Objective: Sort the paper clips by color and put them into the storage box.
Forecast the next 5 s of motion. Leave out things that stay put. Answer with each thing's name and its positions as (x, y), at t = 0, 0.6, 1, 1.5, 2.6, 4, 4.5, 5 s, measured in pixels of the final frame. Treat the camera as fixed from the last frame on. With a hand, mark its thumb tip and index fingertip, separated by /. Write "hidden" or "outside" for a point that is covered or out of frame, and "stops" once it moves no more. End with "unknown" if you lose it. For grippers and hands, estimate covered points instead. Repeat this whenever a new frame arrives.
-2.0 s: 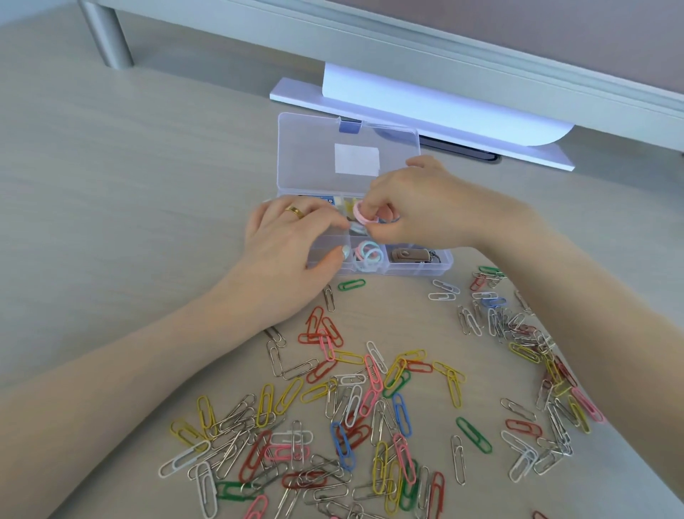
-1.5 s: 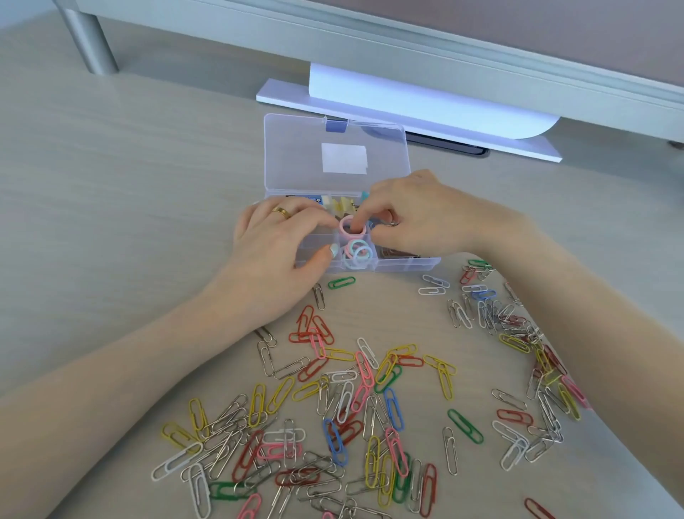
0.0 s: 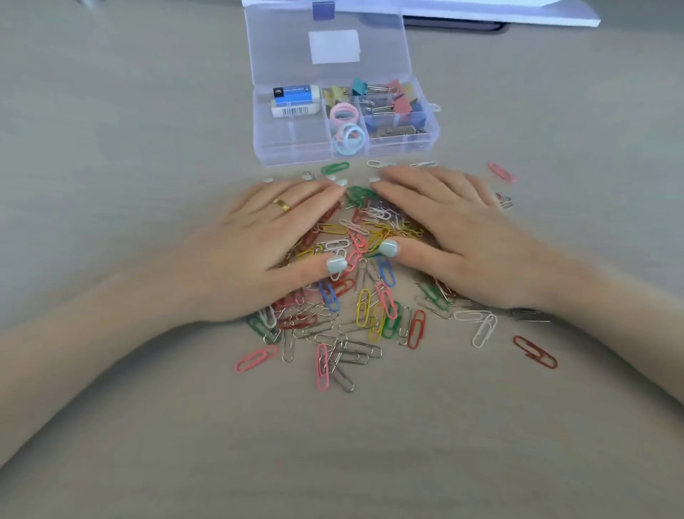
pile of colored paper clips: (353, 268) (373, 263) (353, 293) (345, 285) (345, 285) (345, 285) (351, 284) (351, 295)
bunch of green, yellow and white paper clips: hidden hidden (353, 208) (326, 135) (292, 141) stops
bunch of yellow, red and silver paper clips: hidden hidden (404, 212) (414, 184) (274, 60) (288, 118) stops
left hand: (340, 254)/(344, 184) (389, 239)/(398, 202) (368, 216)/(374, 211) (333, 137)/(340, 126) (243, 92)/(262, 92) (306, 156)/(324, 155) (333, 260)/(352, 208) (310, 375)/(335, 223)
right hand: (381, 241)/(366, 178) (392, 263)/(383, 188) (385, 220)/(374, 212) (406, 193)/(396, 200) (268, 67)/(278, 92) (377, 178)/(359, 155) (446, 167)/(450, 140) (449, 340)/(452, 192)

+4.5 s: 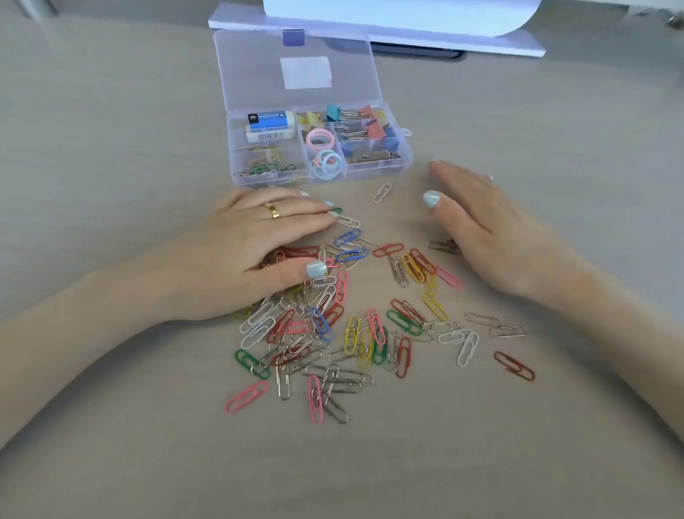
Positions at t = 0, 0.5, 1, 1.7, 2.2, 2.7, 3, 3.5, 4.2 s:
pile of colored paper clips: (337, 310) (341, 326) (362, 279) (363, 245) (350, 244) (335, 250) stops
bunch of pink, red and silver paper clips: hidden hidden hidden (306, 245) (304, 232) (273, 186) (258, 122) (267, 131) (266, 137)
bunch of red paper clips: hidden hidden hidden hidden (392, 228) (392, 204) (392, 198) (392, 195) (368, 167)
left hand: (318, 286)/(333, 233) (300, 405)/(320, 253) (366, 320)/(337, 195) (346, 257)/(345, 224) (333, 232)/(341, 232) (313, 191)/(314, 186) (283, 129)/(294, 126) (274, 123)/(283, 121) (241, 130)/(261, 133)
right hand: (422, 193)/(423, 164) (439, 367)/(430, 218) (367, 333)/(380, 195) (389, 260)/(371, 214) (366, 237)/(349, 230) (383, 207)/(366, 207) (385, 203)/(370, 209) (385, 202)/(369, 202) (357, 173)/(340, 171)

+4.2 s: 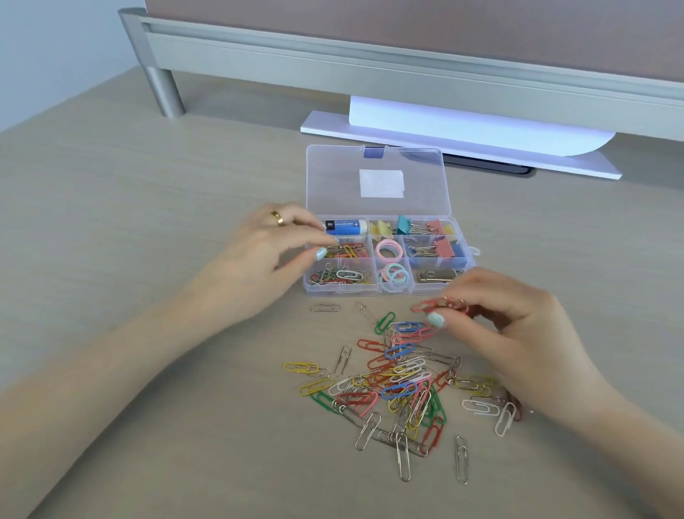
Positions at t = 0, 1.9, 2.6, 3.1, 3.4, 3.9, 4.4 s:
pile of colored paper clips: (395, 380) (393, 382) (397, 369) (379, 380) stops
bunch of red paper clips: (441, 306) (353, 252) (353, 252) (353, 252) hidden hidden hidden
bunch of blue, yellow and pink paper clips: hidden hidden (366, 358) (359, 323) (345, 262) (338, 274) (340, 275)
bunch of white, red and blue paper clips: hidden hidden (433, 364) (434, 345) (437, 339) (405, 288) (354, 253)
left hand: (321, 244)/(335, 242) (370, 409)/(384, 314) (392, 367)/(395, 361) (378, 328)/(381, 329) (348, 266)/(352, 267) (324, 259)/(335, 261) (292, 250)/(317, 242)
right hand: (432, 317)/(413, 307) (422, 380)/(397, 333) (410, 371)/(397, 361) (428, 351)/(419, 359) (431, 347)/(422, 349) (389, 298)/(403, 316) (341, 263)/(356, 274)

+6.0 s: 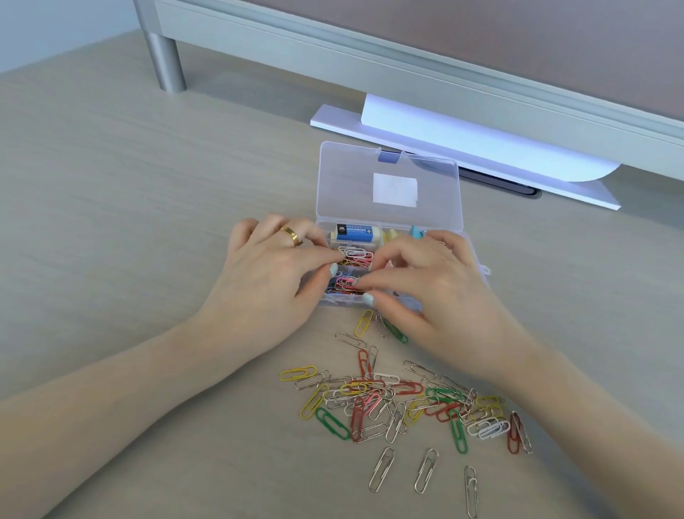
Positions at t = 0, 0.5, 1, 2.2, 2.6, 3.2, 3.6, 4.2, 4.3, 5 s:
pile of colored paper clips: (388, 400) (388, 400) (387, 398) (395, 377) (396, 363) (393, 378) (371, 376) stops
bunch of yellow, red and silver paper clips: hidden hidden hidden hidden (359, 358) (359, 353) (354, 296) (356, 281) stops
bunch of green, yellow and red paper clips: hidden hidden hidden hidden (443, 370) (450, 377) (460, 378) (458, 380) (457, 379) (463, 375)
left hand: (328, 259)/(342, 261) (309, 283)/(340, 291) (403, 455)/(414, 326) (407, 416)/(398, 338) (389, 373)/(402, 356) (391, 364)/(408, 349) (376, 306)/(400, 296) (356, 278)/(386, 251) (352, 274)/(370, 253) (322, 292)/(327, 275)
right hand: (369, 285)/(355, 286) (408, 304)/(386, 296) (418, 423)/(382, 345) (413, 424)/(413, 335) (423, 379)/(409, 364) (434, 374)/(417, 364) (449, 375)/(423, 365) (445, 378)/(420, 370) (444, 377)/(421, 369) (450, 372)/(426, 361)

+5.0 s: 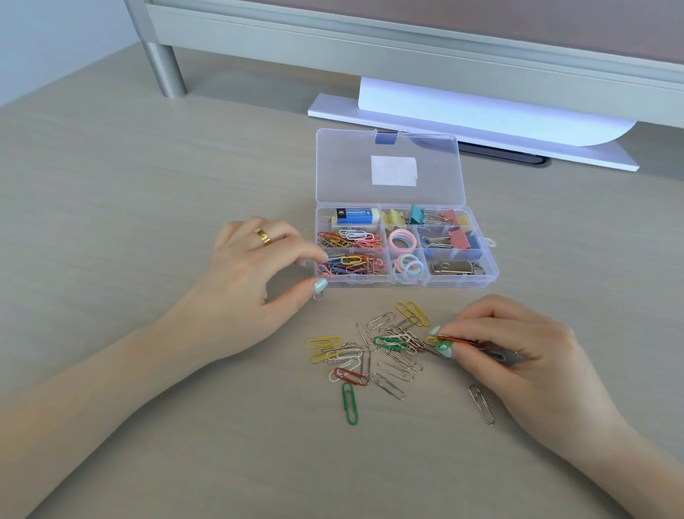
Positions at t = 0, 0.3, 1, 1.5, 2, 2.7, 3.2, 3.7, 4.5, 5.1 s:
pile of colored paper clips: (374, 351) (374, 351) (374, 351) (374, 351) (374, 351) (374, 351) (374, 351) (375, 357) (385, 345) (399, 332)
bunch of green, yellow and red paper clips: (465, 344) (463, 343) (462, 345) (397, 244) (342, 234) (338, 240) (347, 240) stops
left hand: (321, 273)/(327, 257) (323, 274)/(324, 268) (321, 245)/(341, 242) (347, 280)/(352, 263) (305, 242)/(322, 221) (291, 263)/(299, 255) (306, 312)/(308, 321) (348, 377)/(348, 299) (387, 371)/(395, 313) (390, 330)/(389, 330)
right hand: (450, 340)/(427, 332) (443, 341)/(427, 329) (447, 344)/(425, 338) (382, 251)/(376, 243) (332, 232)/(322, 234) (359, 234)/(346, 234) (419, 320)/(398, 314) (470, 391)/(466, 300) (408, 379)/(402, 308) (418, 341)/(401, 329)

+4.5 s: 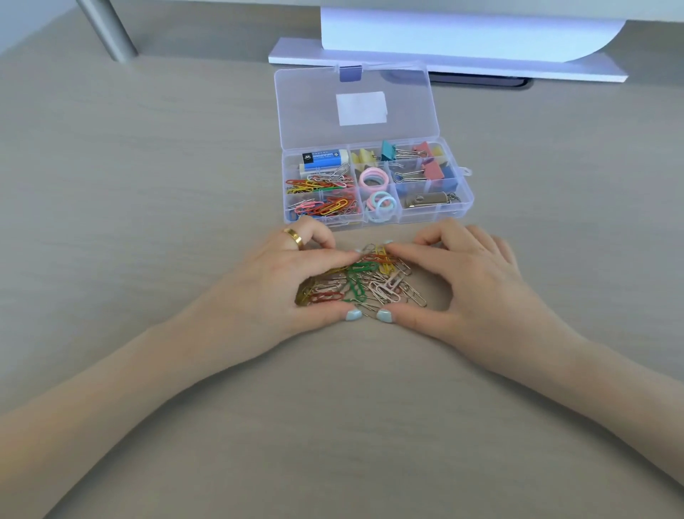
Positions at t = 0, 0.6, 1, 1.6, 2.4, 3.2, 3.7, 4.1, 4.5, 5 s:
pile of colored paper clips: (361, 282) (374, 268) (362, 288) stops
bunch of green and silver paper clips: hidden (344, 269) (325, 220) (322, 205) stops
bunch of white, silver and red paper clips: hidden (404, 264) (399, 258) (394, 253) (315, 166) (325, 182) (328, 193) stops
left hand: (361, 305)/(370, 252) (362, 266)/(364, 268) (332, 221)/(330, 221) (315, 195)/(321, 189) (279, 194)/(285, 162) (311, 210)/(297, 167) (313, 213)/(301, 170) (296, 208)/(304, 185) (299, 288)/(312, 253) (361, 314)/(343, 248)
right hand: (381, 309)/(377, 246) (392, 274)/(376, 265) (398, 268)/(381, 262) (398, 263)/(376, 248) (314, 166)/(306, 166) (350, 168)/(336, 159) (335, 186)/(325, 190) (350, 184)/(338, 195) (437, 285)/(434, 245) (386, 327)/(388, 270)

